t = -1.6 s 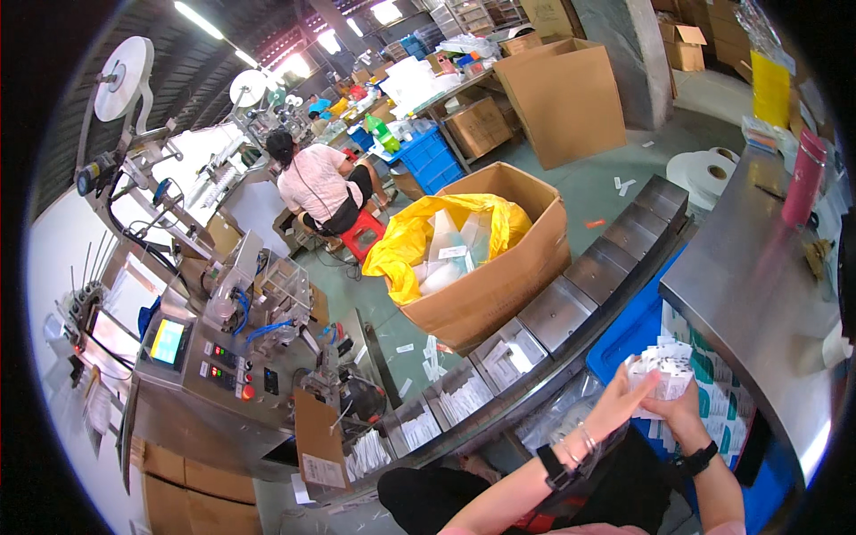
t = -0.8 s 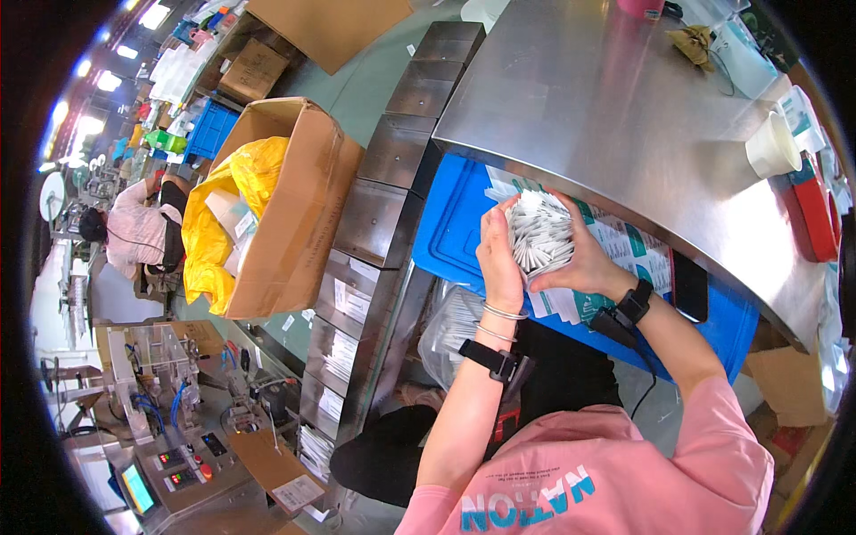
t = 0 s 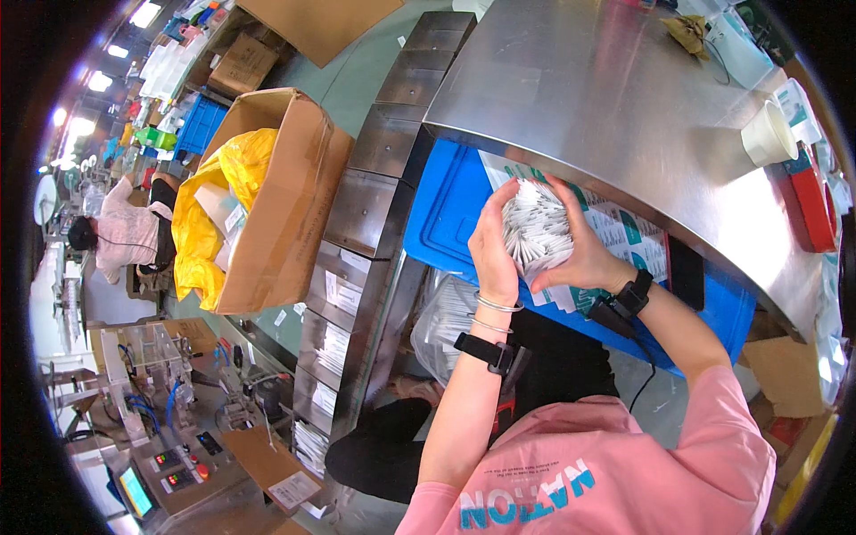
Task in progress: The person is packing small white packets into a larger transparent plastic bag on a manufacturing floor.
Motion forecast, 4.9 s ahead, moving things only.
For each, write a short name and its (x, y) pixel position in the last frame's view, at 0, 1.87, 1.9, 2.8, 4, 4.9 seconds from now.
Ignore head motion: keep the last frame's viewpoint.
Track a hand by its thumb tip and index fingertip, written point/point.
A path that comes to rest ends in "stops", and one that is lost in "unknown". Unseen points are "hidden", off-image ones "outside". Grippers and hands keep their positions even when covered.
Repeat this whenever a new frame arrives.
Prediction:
bundle of small white packets: (538, 227) (453, 338) (459, 331) (465, 315) hidden hidden
bundle of small white packets: (310, 445) (310, 445) (310, 445) (310, 445) (305, 446) (468, 267)
transparent plastic bag: (445, 328) (465, 336) (463, 336) (453, 328) stops
left hand: (489, 203)/(501, 184) (468, 353)/(485, 340) (475, 354)/(492, 343) (440, 404)/(439, 397) (301, 442)/(291, 453) (465, 304)/(463, 264)
right hand: (533, 291)/(547, 177) (464, 350)/(461, 312) (467, 348)/(463, 310) (477, 352)/(459, 309) (450, 377)/(434, 354) (466, 325)/(458, 259)

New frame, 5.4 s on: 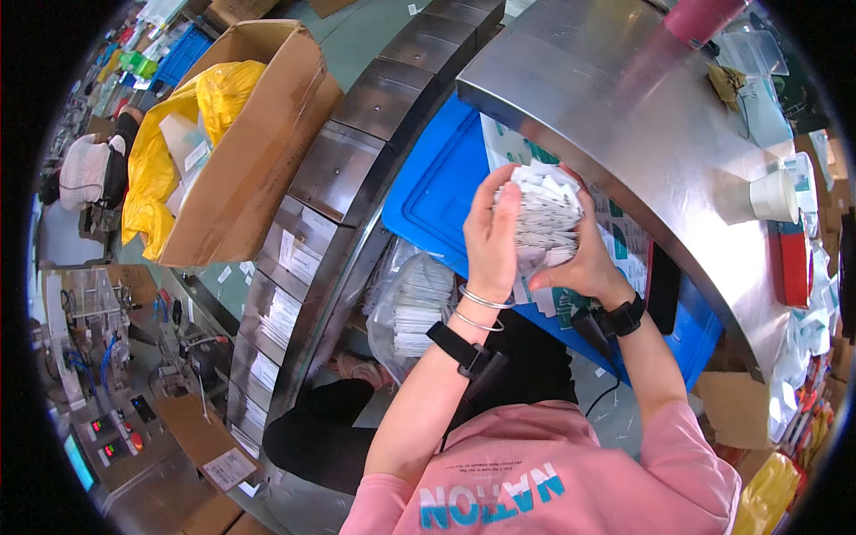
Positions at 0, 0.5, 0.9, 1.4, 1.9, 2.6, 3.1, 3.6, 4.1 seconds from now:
bundle of small white packets: (542, 214) (550, 225) (549, 229) (534, 231) (438, 354) (426, 285) (421, 303) hidden hidden
handful of small white packets: (302, 258) (302, 258) (302, 258) (302, 258) (302, 258) (302, 258) (302, 258) (302, 258) (298, 294)
transparent plastic bag: (412, 308) (412, 308) (412, 308) (412, 308) (412, 308) (412, 308) (428, 313) stops
left hand: (505, 184)/(518, 172) (562, 204)/(528, 175) (563, 204)/(539, 189) (473, 194)/(525, 186) (411, 366)/(440, 345) (331, 390)/(340, 387) (268, 378)/(258, 406) (271, 380)/(273, 392) (265, 370)/(274, 372)
right hand: (529, 289)/(559, 176) (528, 298)/(563, 186) (521, 297)/(566, 184) (512, 290)/(550, 174) (440, 371)/(436, 300) (435, 299)/(432, 247) (445, 322)/(428, 258) (295, 327)/(290, 299) (296, 300)/(315, 264)

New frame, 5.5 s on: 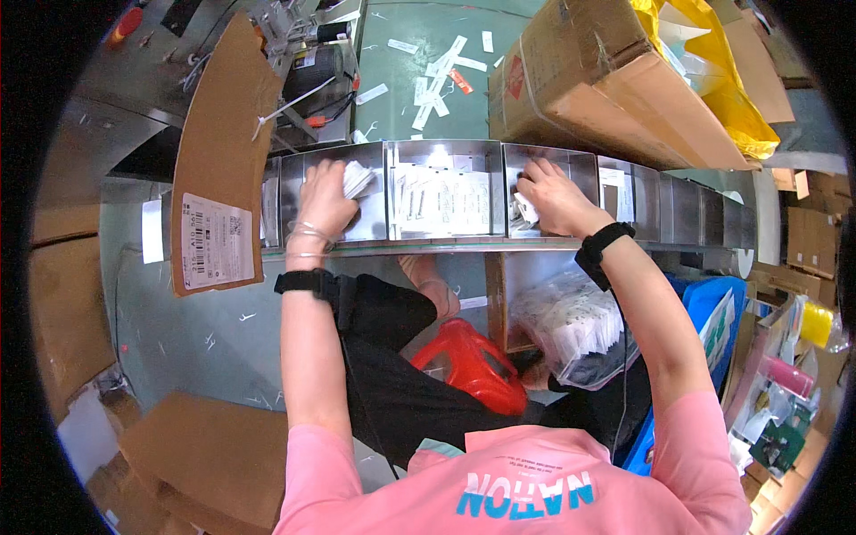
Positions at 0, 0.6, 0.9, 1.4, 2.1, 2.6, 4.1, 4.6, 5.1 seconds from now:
bundle of small white packets: (354, 181) (353, 182) (340, 182) (502, 178) (709, 373) (706, 382) (697, 384) (595, 327) (589, 316)
handful of small white packets: (527, 201) (528, 189) (519, 197) (557, 186) hidden hidden hidden hidden hidden
left hand: (342, 197)/(343, 174) (356, 204)/(344, 184) (356, 192)/(341, 169) (513, 176)/(502, 158) (706, 352)/(700, 341) (712, 359)/(705, 349) (686, 382)/(680, 353) (562, 370)/(529, 382) (499, 290)/(474, 301)
right hand: (542, 204)/(526, 190) (524, 201)/(526, 184) (507, 201)/(497, 189) (544, 200)/(529, 170) (685, 372)/(703, 347) (673, 393)/(709, 366) (667, 394)/(695, 351) (565, 352)/(583, 323) (549, 346)/(581, 312)

